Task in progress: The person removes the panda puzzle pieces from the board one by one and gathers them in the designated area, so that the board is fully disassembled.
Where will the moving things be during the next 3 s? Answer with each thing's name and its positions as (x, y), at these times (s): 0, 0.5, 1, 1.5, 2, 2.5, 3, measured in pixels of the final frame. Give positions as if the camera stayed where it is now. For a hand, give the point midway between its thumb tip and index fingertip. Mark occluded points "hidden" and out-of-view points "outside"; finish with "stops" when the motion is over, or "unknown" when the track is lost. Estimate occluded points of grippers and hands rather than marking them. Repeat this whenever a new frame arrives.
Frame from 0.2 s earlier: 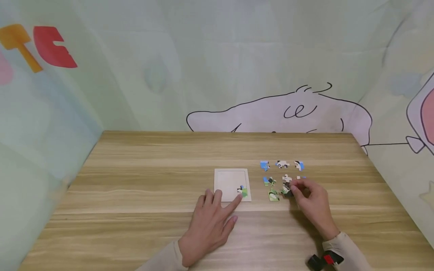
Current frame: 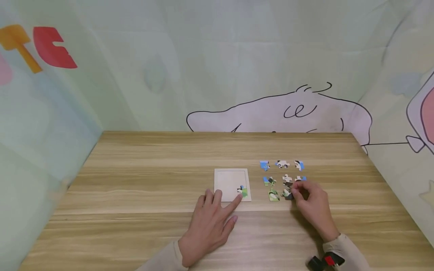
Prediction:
green corner puzzle piece: (242, 191) (242, 191) (242, 191) (242, 190) (242, 189) (254, 183) (298, 183)
right hand: (284, 188) (283, 190) (260, 185) (233, 188) (234, 190) (248, 180) (290, 178)

